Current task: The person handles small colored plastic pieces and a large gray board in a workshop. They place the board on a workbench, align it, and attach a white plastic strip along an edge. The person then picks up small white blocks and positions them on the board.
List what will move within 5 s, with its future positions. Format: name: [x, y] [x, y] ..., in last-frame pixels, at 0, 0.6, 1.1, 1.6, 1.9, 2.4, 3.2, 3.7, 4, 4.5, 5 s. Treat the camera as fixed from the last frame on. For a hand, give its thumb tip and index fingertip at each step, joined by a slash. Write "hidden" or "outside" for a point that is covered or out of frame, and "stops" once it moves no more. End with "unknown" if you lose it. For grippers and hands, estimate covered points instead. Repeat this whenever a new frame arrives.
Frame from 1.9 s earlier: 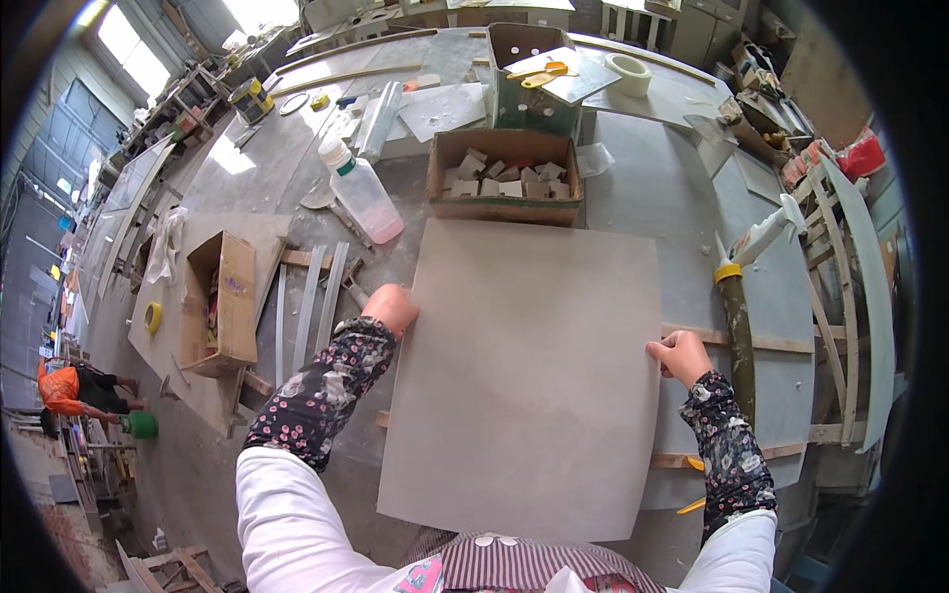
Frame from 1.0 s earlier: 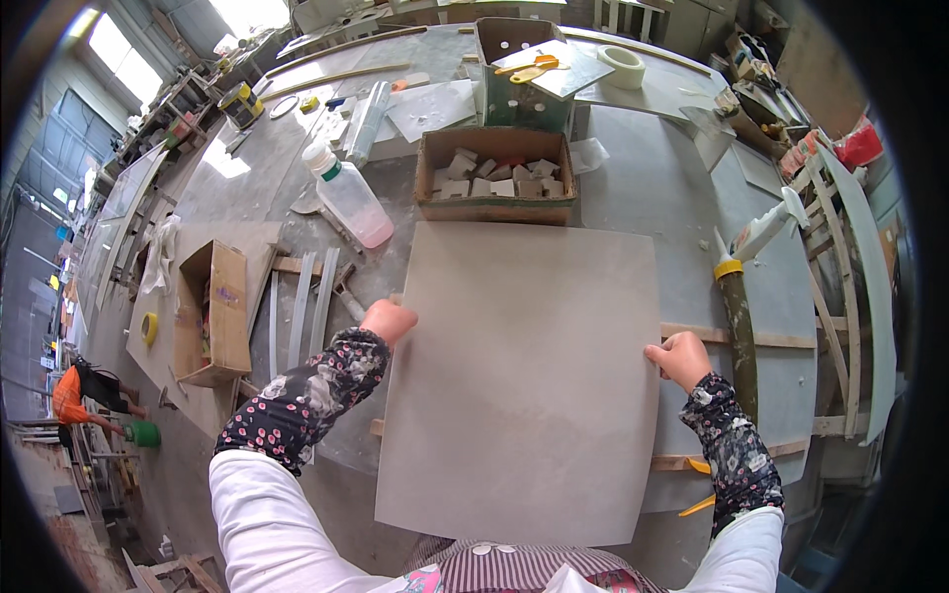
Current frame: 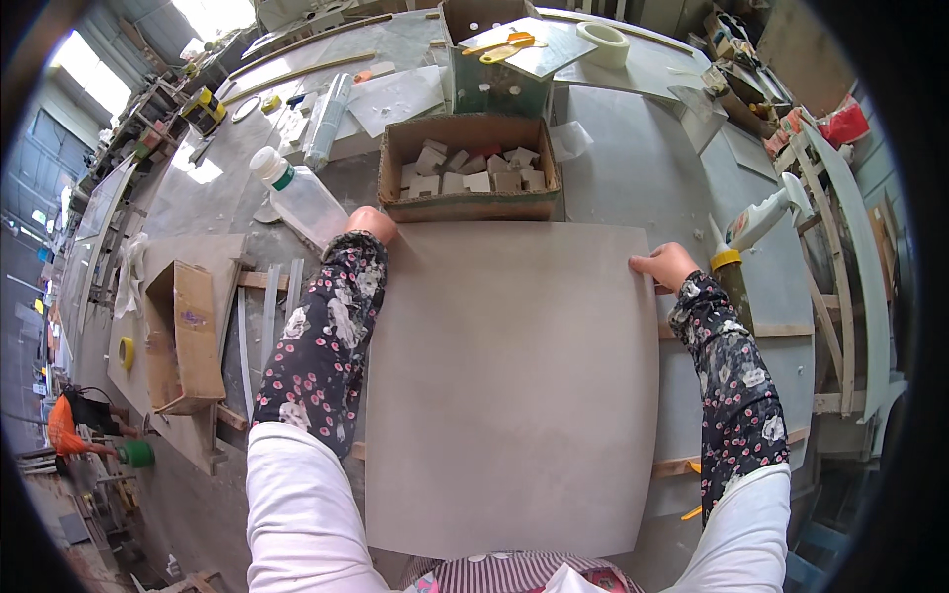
large gray board: [513, 374] [513, 374] [512, 376] [510, 378] [508, 385] [510, 385] [505, 408] [510, 400] [503, 406] stops
left hand: [383, 233]/[378, 230] [384, 224]/[373, 232] [379, 223]/[371, 236] [380, 232]/[370, 237] [378, 286]/[364, 293] [376, 412]/[364, 412] [375, 520]/[364, 510] [368, 506]/[361, 504] [461, 531]/[435, 502] [380, 492]/[354, 460] [312, 524]/[313, 510]
right hand: [632, 261]/[644, 273] [631, 262]/[650, 273] [631, 264]/[649, 275] [631, 265]/[648, 278] [642, 315]/[657, 318] [652, 435]/[654, 426] [637, 526]/[654, 517] [637, 513]/[655, 507] [646, 515]/[651, 506] [561, 502]/[598, 469] [349, 554]/[345, 537]

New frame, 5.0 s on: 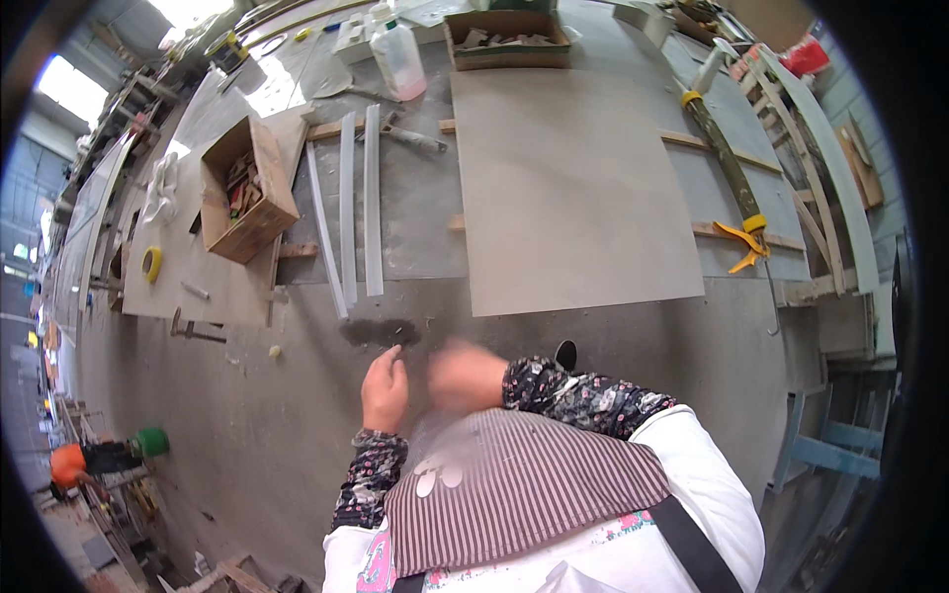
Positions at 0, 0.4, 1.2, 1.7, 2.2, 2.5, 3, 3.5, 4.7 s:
white plastic strip: [372, 199] [372, 199] [372, 199] [368, 192] [374, 185] [593, 305] [612, 338] [601, 321] [585, 322]
left hand: [399, 361]/[398, 348] [476, 309]/[484, 308] [388, 290]/[369, 278] [373, 288]/[364, 279] [373, 299]/[373, 296] [454, 384]/[454, 379] [484, 370]/[484, 359] [470, 338]/[472, 329] [463, 337]/[455, 327]
right hand: [446, 386]/[440, 364] [525, 304]/[519, 320] [625, 349]/[621, 348] [590, 376]/[583, 375] [569, 390]/[564, 386] [608, 366]/[596, 353] [657, 326]/[643, 333] [653, 311]/[636, 319] [674, 308]/[675, 309]

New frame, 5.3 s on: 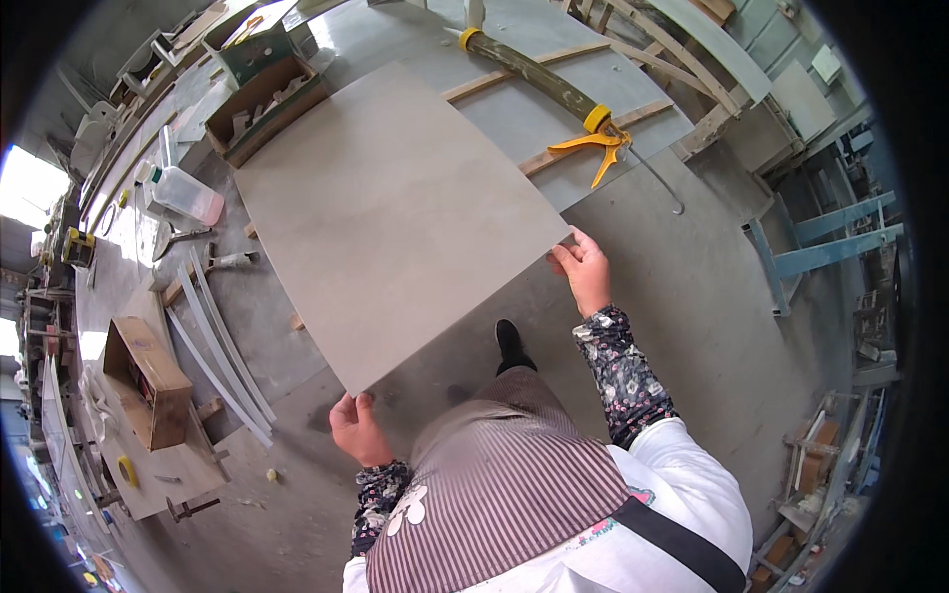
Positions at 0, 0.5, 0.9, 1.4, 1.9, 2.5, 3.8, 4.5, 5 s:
white plastic strip: [463, 317] [460, 320] [463, 322] [459, 330] [463, 305] [442, 301] [410, 296] [428, 290] [430, 296]
left hand: [360, 396]/[353, 393] [356, 401]/[351, 396] [356, 404]/[351, 399] [362, 401]/[355, 396] [376, 380]/[378, 377] [452, 303]/[455, 295] [459, 285]/[458, 284] [453, 293]/[467, 300] [451, 302]/[466, 308]
right hand: [555, 248]/[567, 228] [557, 248]/[565, 228] [562, 249]/[567, 230] [563, 246]/[564, 231] [561, 238]/[563, 229] [566, 200]/[569, 195] [518, 242]/[461, 252] [544, 205]/[539, 216] [547, 209]/[545, 218]

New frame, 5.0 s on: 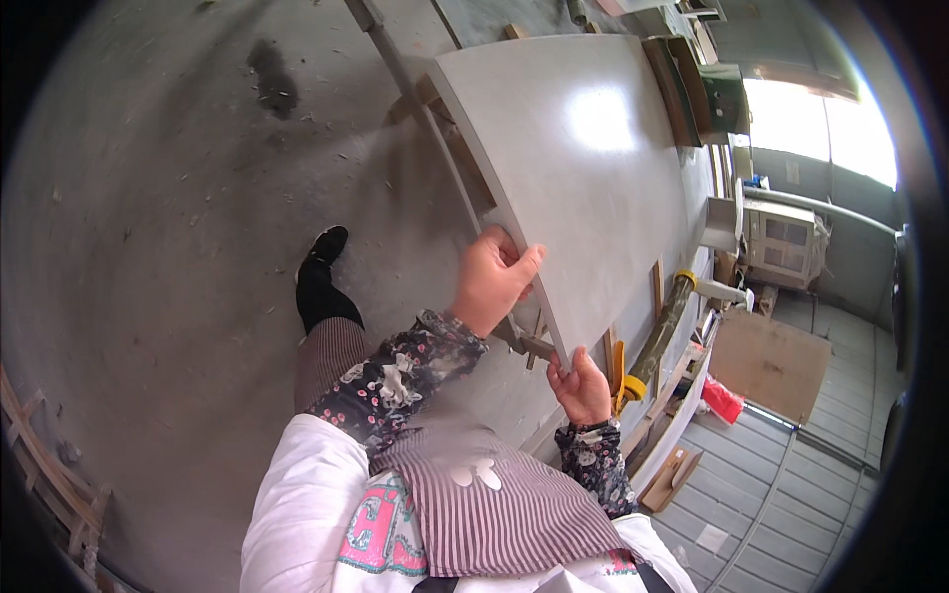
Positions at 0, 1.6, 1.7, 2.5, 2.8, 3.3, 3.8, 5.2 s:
white plastic strip: [509, 212] [518, 197] [517, 197] [507, 209] [507, 211] [492, 224] [473, 221] [474, 222]
left hand: [541, 246]/[523, 260] [544, 241]/[528, 231] [544, 241]/[527, 231] [445, 93]/[436, 56] [440, 97]/[430, 65] [432, 98]/[416, 65] [391, 78]/[386, 58] [404, 64]/[383, 43]
right hand: [584, 346]/[569, 343] [588, 344]/[567, 345] [588, 345]/[567, 346] [580, 348]/[564, 345] [576, 348]/[562, 346] [562, 340]/[551, 342] [552, 334]/[537, 335] [547, 327]/[527, 323]

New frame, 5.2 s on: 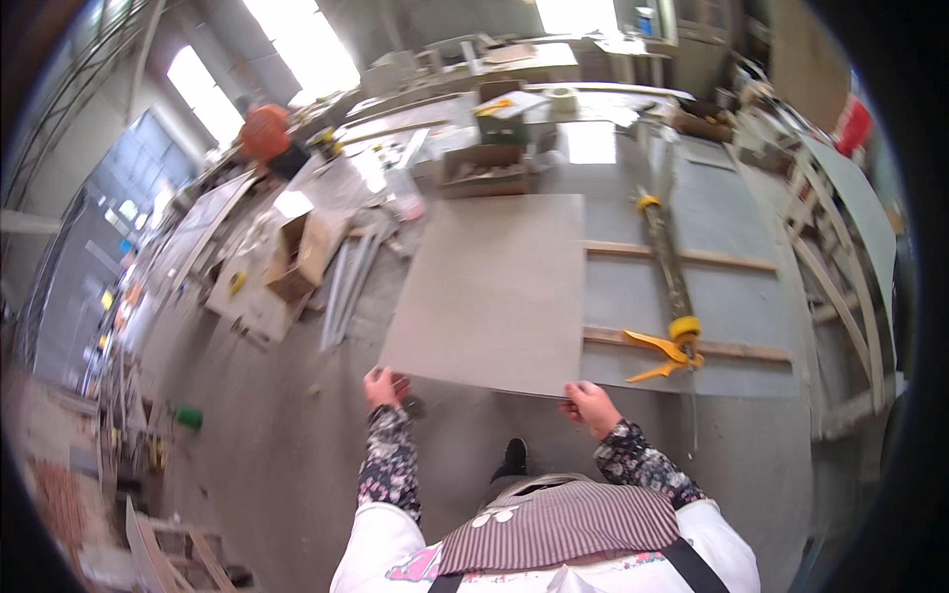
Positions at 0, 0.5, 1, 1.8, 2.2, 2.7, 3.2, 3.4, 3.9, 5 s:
white plastic strip: [474, 387] [485, 377] [486, 375] [484, 383] [484, 382] [487, 416] [469, 397] [491, 342] [512, 348] [506, 338]
left hand: [388, 367]/[380, 365] [396, 362]/[384, 362] [397, 361]/[385, 361] [392, 364]/[383, 364] [392, 363]/[380, 361] [404, 396]/[397, 388] [429, 406]/[429, 391] [478, 426]/[483, 418] [494, 471]/[501, 468] [476, 470]/[477, 481]
right hand: [568, 384]/[564, 394] [577, 377]/[572, 384] [579, 376]/[576, 384] [579, 378]/[575, 386] [577, 378]/[571, 385] [574, 426]/[569, 425] [576, 444]/[567, 446] [570, 419]/[558, 421] [543, 420]/[537, 423] [585, 462]/[580, 458]

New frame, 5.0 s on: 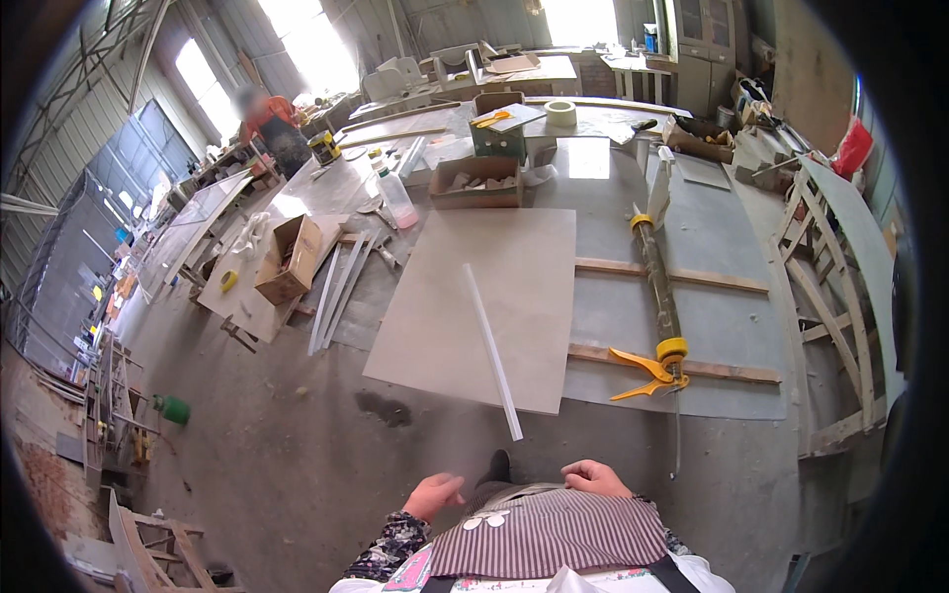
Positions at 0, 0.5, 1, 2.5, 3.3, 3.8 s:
white plastic strip: [494, 351] [495, 352] [497, 349] [477, 398] [463, 403] [472, 407]
left hand: [460, 480]/[461, 491] [471, 484]/[467, 487] [470, 492]/[471, 494] [448, 391]/[457, 393] [442, 394]/[446, 396] [401, 387]/[384, 380]
right hand: [568, 477]/[563, 472] [527, 433]/[520, 434] [534, 437]/[527, 437] [576, 418]/[573, 412] [564, 426]/[567, 416] [575, 422]/[582, 409]

